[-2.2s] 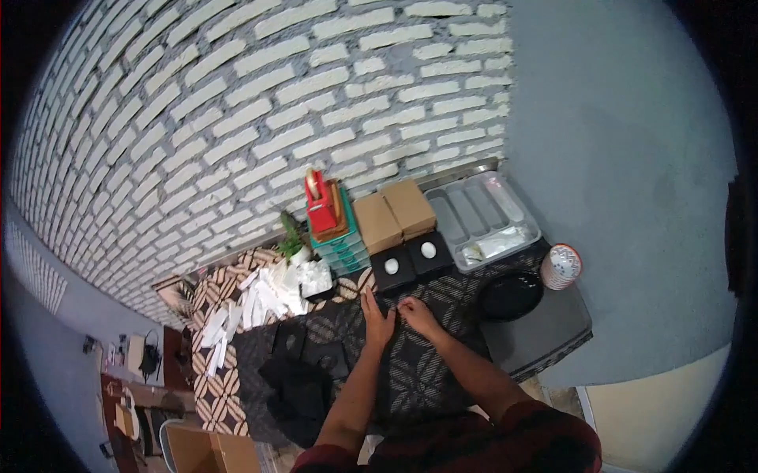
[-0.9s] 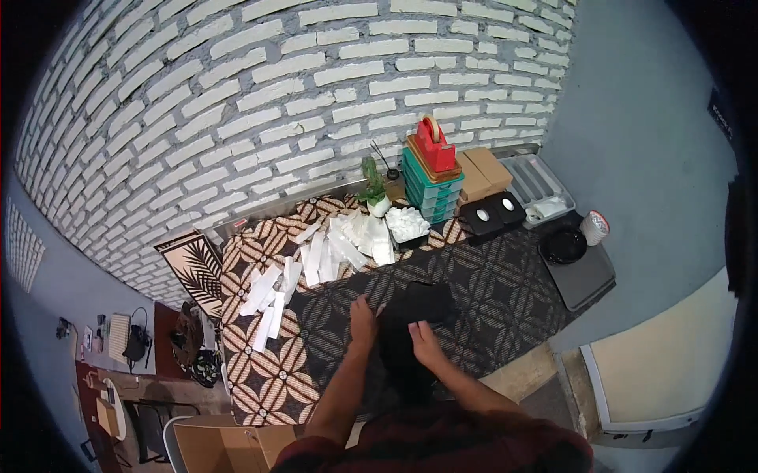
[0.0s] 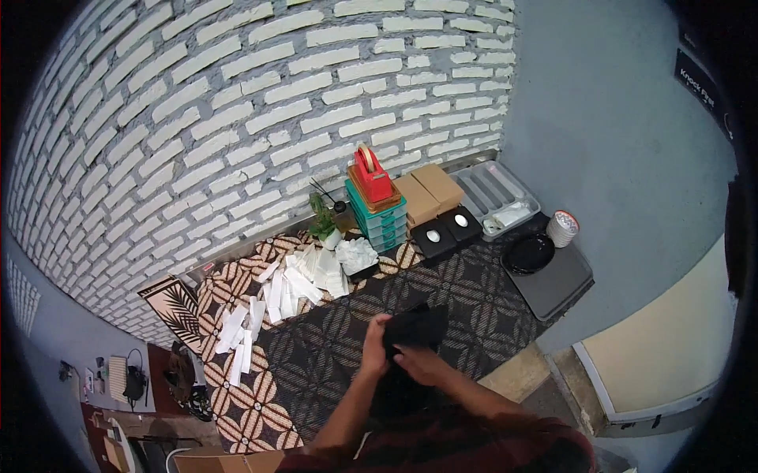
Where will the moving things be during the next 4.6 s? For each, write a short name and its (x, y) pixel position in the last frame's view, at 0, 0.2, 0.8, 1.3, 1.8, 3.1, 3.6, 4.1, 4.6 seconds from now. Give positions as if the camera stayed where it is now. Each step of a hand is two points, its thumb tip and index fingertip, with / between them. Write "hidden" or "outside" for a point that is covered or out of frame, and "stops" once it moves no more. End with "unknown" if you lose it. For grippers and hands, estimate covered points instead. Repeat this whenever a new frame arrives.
black cloth: (405, 372) (419, 371) (417, 329) (400, 351) (367, 348) (365, 400) (433, 355) (470, 318) (484, 336)
black tissue box lid with oval hole: (400, 331) (407, 322) (387, 321) (355, 336) (346, 373) (346, 354) (392, 334) (401, 342) (445, 345)
left hand: (379, 323)/(384, 316) (387, 334)/(393, 322) (360, 337)/(364, 321) (328, 339)/(336, 328) (342, 384)/(355, 378) (309, 355)/(335, 347) (370, 352)/(380, 345) (391, 360)/(388, 350) (433, 353)/(427, 346)
right hand: (406, 351)/(407, 347) (397, 341)/(402, 335) (408, 359)/(402, 343) (392, 351)/(389, 333) (371, 337)/(361, 334) (377, 367)/(379, 366) (445, 316)/(443, 306) (442, 353)/(435, 339) (446, 336)/(447, 323)

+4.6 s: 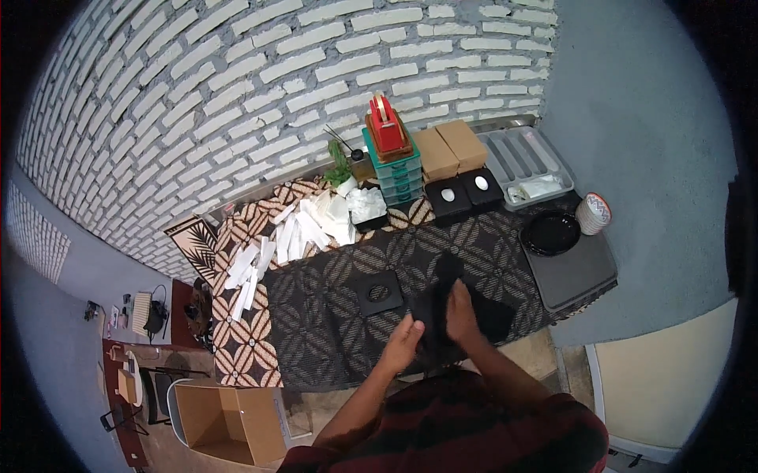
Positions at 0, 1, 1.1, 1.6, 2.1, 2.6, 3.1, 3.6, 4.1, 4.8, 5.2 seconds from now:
black cloth: (480, 313) (457, 318) (450, 314) (402, 315) (358, 335) (351, 317) (359, 305) stops
black tissue box lid with oval hole: (434, 313) (456, 279) (477, 274) (450, 298) stops
black tissue box lid with oval hole: (378, 292) (373, 293) (368, 293) (357, 315) (313, 323) (301, 338) stops
black box filled with white tissues: hidden hidden hidden hidden hidden hidden (254, 429) (290, 432) (289, 427) (228, 436) (210, 397)
black box filled with white tissues: hidden hidden hidden hidden hidden hidden (248, 400) (251, 403) (267, 401) (215, 407) (226, 366)
left hand: (416, 320)/(416, 311) (381, 309)/(374, 297) (376, 307)/(369, 297) (338, 317)/(355, 322) (294, 326)/(309, 334) (286, 342)/(289, 338) (250, 434)/(249, 433) (287, 438)/(283, 443) (283, 439)/(282, 439) (220, 441)/(217, 435) (198, 402)/(199, 397)
right hand: (436, 304)/(441, 290) (483, 270)/(487, 264) (491, 273)/(497, 265) (356, 332)/(358, 320) (323, 354)/(321, 344) (363, 297)/(365, 292) (274, 322)/(277, 320) (257, 409)/(251, 396) (274, 415)/(265, 395) (226, 421)/(216, 398) (238, 386)/(224, 350)

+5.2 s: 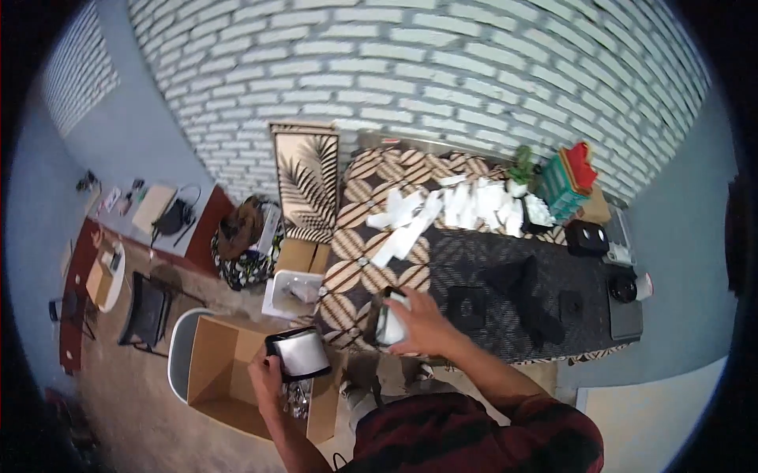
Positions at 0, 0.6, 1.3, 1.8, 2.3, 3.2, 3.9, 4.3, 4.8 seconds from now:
black cloth: (525, 298) (525, 298) (556, 293) (568, 283) (574, 303) (565, 281) (562, 278) (569, 278) (579, 298)
black box filled with white tissues: (300, 354) (419, 311) (425, 301) (523, 289) (562, 277) (550, 286) (552, 280) (554, 273) (572, 275)
black box filled with white tissues: (390, 319) (474, 257) stops
left hand: (273, 357)/(272, 350) (395, 317)/(388, 303) (402, 301)/(399, 282) (513, 305)/(508, 285) (555, 290)/(546, 274) (553, 267)/(549, 259) (546, 256)/(548, 262) (556, 277)/(546, 260) (568, 293)/(567, 254)
right hand: (392, 348)/(389, 298) (465, 272)/(471, 240) (568, 315)/(569, 303) (552, 304)/(568, 290) (556, 322)/(567, 304) (565, 292)/(556, 286) (552, 306)/(551, 293) (567, 293)/(552, 281) (589, 280)/(574, 274)

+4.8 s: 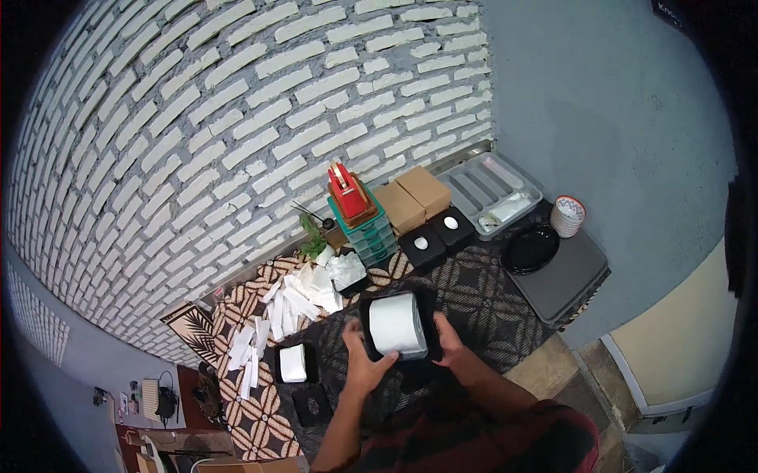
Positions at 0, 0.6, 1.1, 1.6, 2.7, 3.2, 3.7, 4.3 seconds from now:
black cloth: (424, 343) (438, 346) (438, 333) (443, 336) (443, 314) (437, 337) (419, 316) (487, 294)
black box filled with white tissues: (396, 325) (408, 320) (396, 313) (411, 314) (392, 321) (405, 308) (392, 355) (374, 371)
left hand: (393, 354)/(355, 321) (425, 351)/(381, 313) (420, 339)/(374, 312) (434, 344)/(382, 313) (413, 346)/(367, 324) (419, 336)/(364, 309) (393, 387)/(365, 340) (385, 390)/(343, 370)
right hand: (432, 311)/(408, 317) (441, 323)/(416, 317) (434, 327)/(421, 321) (410, 363)/(413, 336) (416, 340)/(415, 341) (424, 335)/(396, 329) (430, 302)/(412, 307) (472, 286)/(481, 280)

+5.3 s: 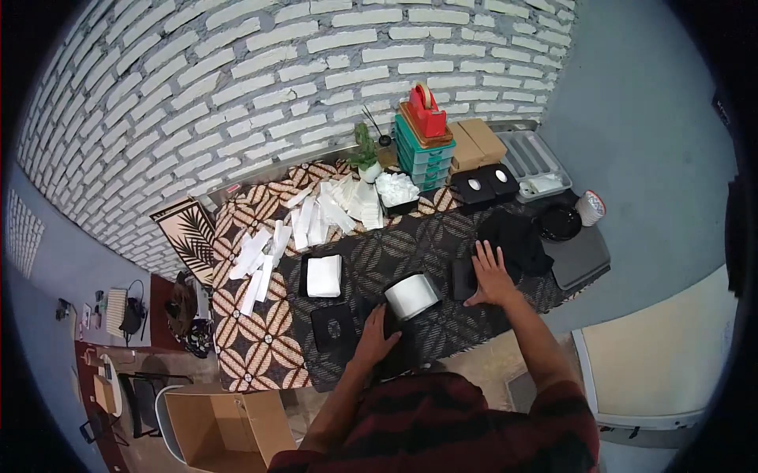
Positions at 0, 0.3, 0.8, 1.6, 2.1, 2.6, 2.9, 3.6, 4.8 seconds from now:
black tissue box lid with oval hole: (473, 278) (426, 295) (410, 291) (408, 297) (406, 299) (413, 291) (412, 291) (413, 289) (407, 295)
black box filled with white tissues: (412, 297) (412, 297) (403, 298) (399, 305) (395, 308) (401, 301) stops
left hand: (399, 334)/(382, 305) (390, 317)/(374, 292) (399, 305)/(378, 286) (412, 328)/(390, 287) (409, 332)/(387, 289) (418, 324)/(390, 282) (408, 311)/(378, 282) (420, 315)/(413, 308) (412, 326)/(379, 286)
right hand: (468, 307)/(476, 254) (432, 323)/(431, 266) (422, 318)/(401, 267) (413, 325)/(399, 277) (411, 325)/(400, 279) (419, 319)/(398, 276) (422, 318)/(398, 277) (425, 322)/(413, 265) (436, 308)/(394, 293)

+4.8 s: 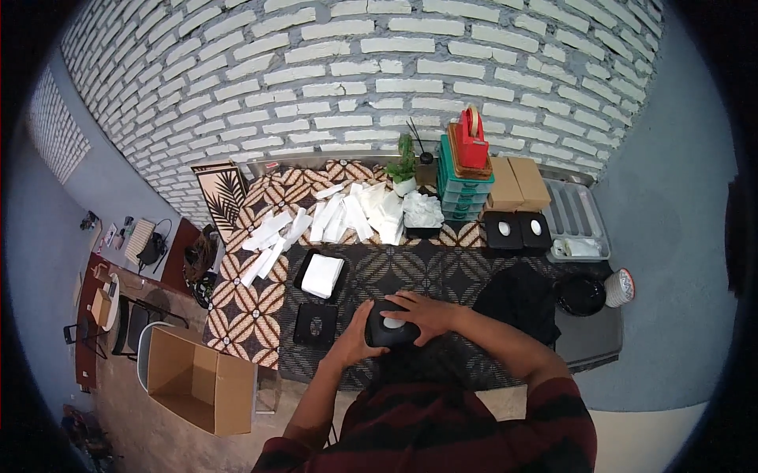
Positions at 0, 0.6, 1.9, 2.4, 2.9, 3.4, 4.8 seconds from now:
black cloth: (519, 302) (519, 302) (519, 302) (524, 313) (456, 293) (462, 296) (468, 322)
black tissue box lid with oval hole: (393, 320) (393, 323) (391, 318) (407, 315) (447, 326) (422, 294) (423, 322)
black box filled with white tissues: (392, 328) (393, 330) (390, 327) (409, 323) (438, 331) (420, 306) (425, 330)
left hand: (388, 352)/(370, 302) (388, 352)/(378, 306) (386, 352)/(375, 305) (406, 347)/(386, 304) (437, 357)/(422, 298) (417, 335)/(400, 290) (430, 359)/(399, 330)
right hand: (419, 343)/(382, 314) (417, 345)/(385, 315) (395, 348)/(392, 303) (511, 304)/(518, 299) (447, 304)/(449, 285) (457, 314)/(463, 296) (449, 329)/(448, 317)

